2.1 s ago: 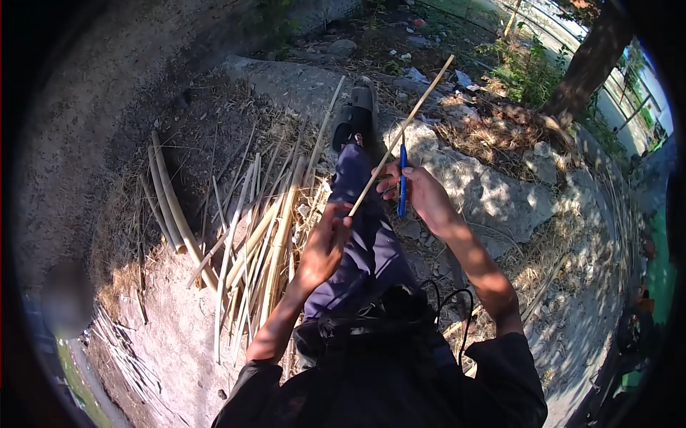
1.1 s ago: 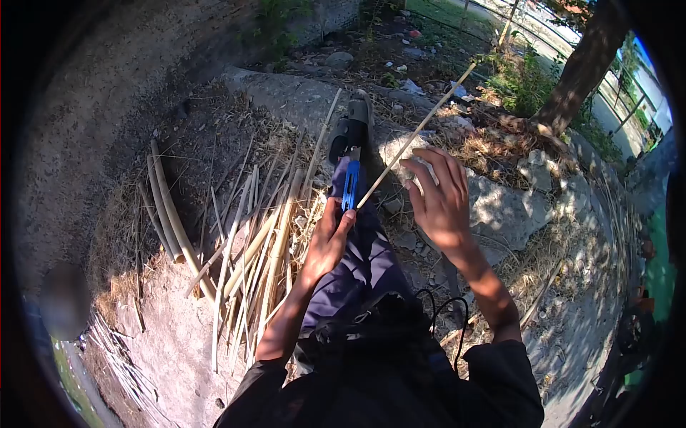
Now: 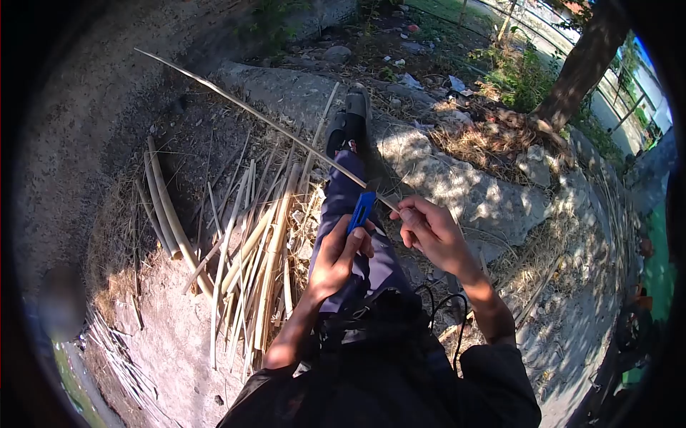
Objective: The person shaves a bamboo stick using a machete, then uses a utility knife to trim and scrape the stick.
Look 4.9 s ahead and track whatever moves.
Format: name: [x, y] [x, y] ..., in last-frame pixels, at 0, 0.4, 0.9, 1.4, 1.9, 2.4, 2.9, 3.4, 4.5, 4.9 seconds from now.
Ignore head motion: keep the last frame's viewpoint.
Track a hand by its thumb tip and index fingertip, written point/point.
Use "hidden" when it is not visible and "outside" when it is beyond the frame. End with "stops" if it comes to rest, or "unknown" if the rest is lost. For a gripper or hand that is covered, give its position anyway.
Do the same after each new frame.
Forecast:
thin bamboo stick: [284, 132] [293, 118] [282, 121] [258, 102] [270, 77] [281, 86] [300, 95] [299, 110] [293, 97] [308, 137]
blue utility knife: [361, 212] [369, 218] [368, 217] [368, 192] [368, 174] [363, 165] [351, 154] [313, 163] [354, 168] [225, 137]
left hand: [359, 227]/[369, 226] [359, 231]/[362, 232] [367, 233]/[362, 224] [369, 205]/[357, 199] [368, 186]/[356, 176] [363, 175]/[347, 172] [347, 163]/[337, 167] [312, 170]/[312, 178] [355, 175]/[340, 174] [227, 141]/[231, 154]
right hand: [401, 213]/[393, 219] [403, 214]/[393, 221] [397, 217]/[391, 211] [402, 194]/[394, 175] [394, 173]/[388, 169] [386, 158]/[380, 154] [392, 164]/[385, 159] [393, 165]/[386, 161] [380, 162]/[378, 173] [405, 197]/[400, 204]

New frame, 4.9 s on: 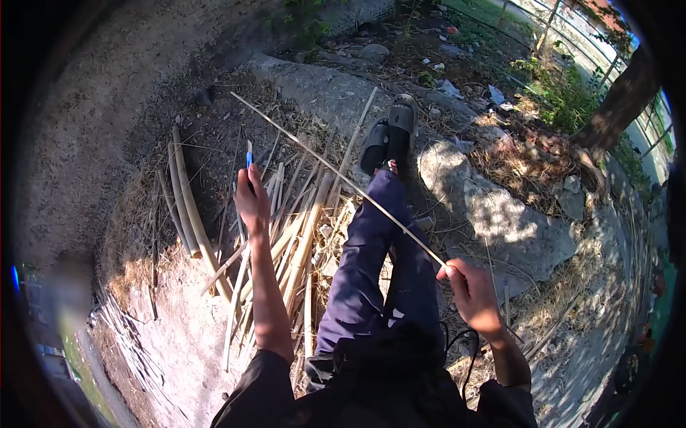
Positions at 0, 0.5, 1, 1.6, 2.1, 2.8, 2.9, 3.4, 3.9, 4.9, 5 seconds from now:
thin bamboo stick: [348, 182] [313, 151] [324, 151] [359, 167] [397, 182] [328, 148] [349, 130] [333, 142] [338, 149] [359, 206] [369, 197]
blue utility knife: [250, 163] [390, 231] [392, 231] [365, 195] [313, 191] [370, 210] [377, 218] [401, 241] [400, 240] [290, 172] [268, 168]
left hand: [251, 168]/[256, 181] [387, 241]/[377, 242] [391, 240]/[375, 238] [367, 203]/[356, 211] [322, 185]/[329, 200] [396, 213]/[379, 225] [388, 228]/[374, 231] [401, 251]/[387, 248] [401, 248]/[383, 250] [293, 179]/[292, 193] [270, 172]/[270, 188]
right hand: [452, 269]/[444, 274] [422, 236]/[413, 241] [424, 241]/[421, 241] [446, 259]/[442, 253] [482, 277]/[475, 276] [427, 228]/[418, 229] [436, 225]/[424, 228] [427, 237]/[420, 239] [430, 239]/[426, 238] [440, 275]/[434, 272] [450, 282]/[444, 279]

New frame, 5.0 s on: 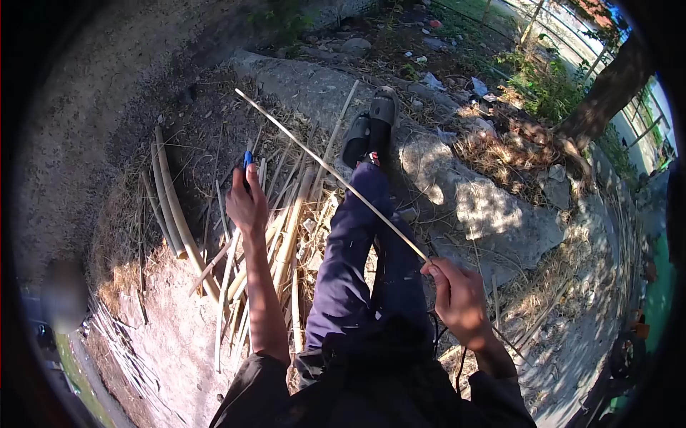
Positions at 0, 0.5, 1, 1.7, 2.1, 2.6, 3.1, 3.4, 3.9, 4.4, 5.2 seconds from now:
thin bamboo stick: [348, 186] [334, 179] [324, 182] [337, 157] [359, 156] [399, 209] [431, 194] [492, 175] [489, 130] [417, 92] [421, 100]
blue utility knife: [248, 163] [301, 193] [306, 199] [393, 230] [400, 227] [244, 170] [373, 235] [508, 284] [487, 244] [454, 206] [426, 134]
left hand: [250, 166]/[250, 182] [338, 195]/[320, 205] [348, 202]/[334, 208] [395, 239]/[378, 237] [403, 237]/[382, 234] [248, 177]/[250, 189] [373, 249]/[366, 254] [499, 300]/[484, 279] [478, 256]/[461, 238] [452, 220]/[437, 203] [424, 144]/[407, 141]
right hand: [434, 270]/[428, 267] [428, 254]/[421, 250] [410, 240]/[401, 239] [421, 234]/[416, 232] [433, 235]/[429, 231] [457, 274]/[452, 274] [495, 291]/[483, 290] [524, 291]/[513, 284] [522, 264]/[508, 266] [494, 213]/[491, 216] [491, 201]/[485, 201]

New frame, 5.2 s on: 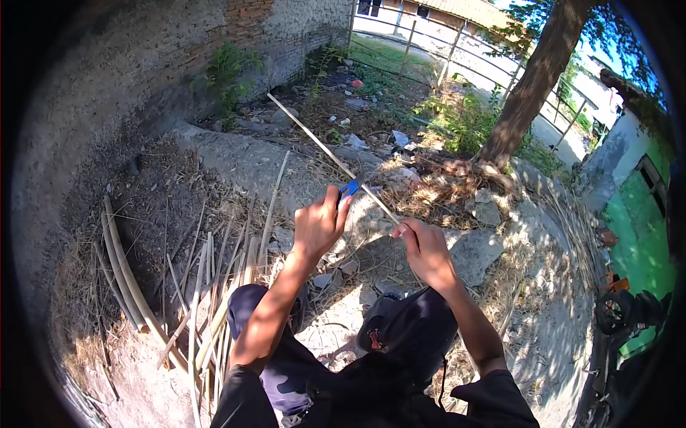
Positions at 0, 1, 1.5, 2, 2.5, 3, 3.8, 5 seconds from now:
thin bamboo stick: [341, 166] [345, 166] [313, 170] [329, 149] [346, 151] [363, 145] [303, 160] [320, 163]
blue utility knife: [348, 190] [304, 188] [306, 183] [306, 187] [312, 190] [333, 191] [340, 194] [272, 167]
left hand: [347, 198]/[335, 199] [317, 188]/[311, 200] [336, 187]/[321, 190] [341, 198]/[321, 196] [342, 200]/[325, 200] [334, 198]/[324, 199] [345, 201]/[329, 200] [277, 170]/[270, 181]
right hand: [405, 228]/[401, 230] [403, 211]/[397, 215] [377, 219]/[372, 221] [366, 217]/[361, 219] [357, 223]/[352, 223] [374, 189]/[364, 188] [360, 195]/[358, 190] [374, 194]/[369, 197]

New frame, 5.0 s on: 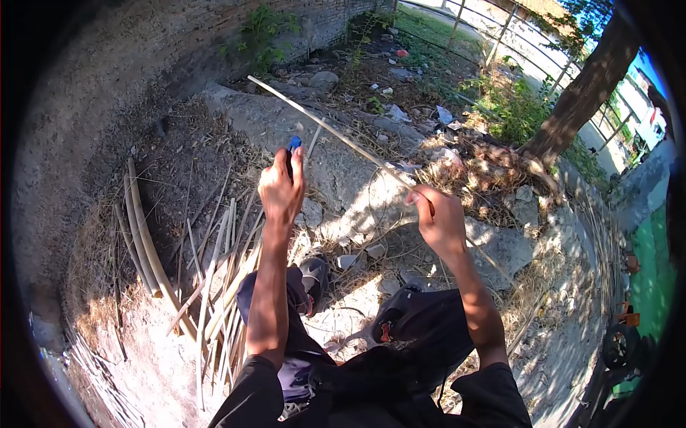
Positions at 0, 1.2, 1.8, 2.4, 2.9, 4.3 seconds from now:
thin bamboo stick: [354, 146] [337, 157] [344, 142] [352, 149] [372, 164] [363, 155]
blue utility knife: [294, 147] [321, 177] [369, 187] [374, 187] [310, 155] [373, 185]
left hand: [298, 151]/[291, 162] [352, 177]/[336, 186] [372, 196]/[355, 195] [374, 194]/[358, 193] [314, 160]/[306, 171] [374, 193]/[360, 193]
right hand: [417, 193]/[410, 195] [391, 202]/[379, 207] [400, 188]/[397, 186] [405, 190]/[400, 191] [415, 196]/[409, 202] [406, 196]/[401, 197]

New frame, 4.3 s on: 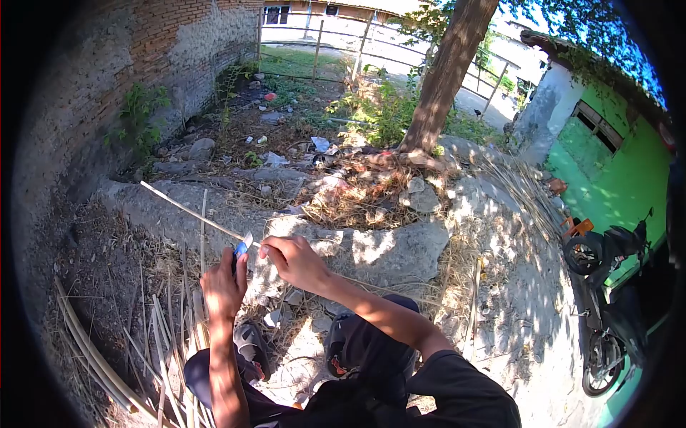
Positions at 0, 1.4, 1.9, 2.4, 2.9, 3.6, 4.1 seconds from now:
thin bamboo stick: [220, 228] [197, 221] [195, 211] [193, 228] [183, 226] [185, 239] [186, 239]
blue utility knife: [240, 249] [243, 255] [237, 251] [197, 239] [208, 253] [190, 251] [182, 248]
left hand: [243, 257]/[232, 260] [244, 262]/[233, 268] [240, 260]/[227, 259] [200, 247]/[195, 257] [210, 259]/[203, 267] [192, 254]/[191, 268] [184, 252]/[184, 266]
right hand: [269, 249]/[266, 251] [260, 246]/[261, 255] [262, 247]/[262, 258] [251, 256]/[259, 263] [243, 253]/[251, 262] stops

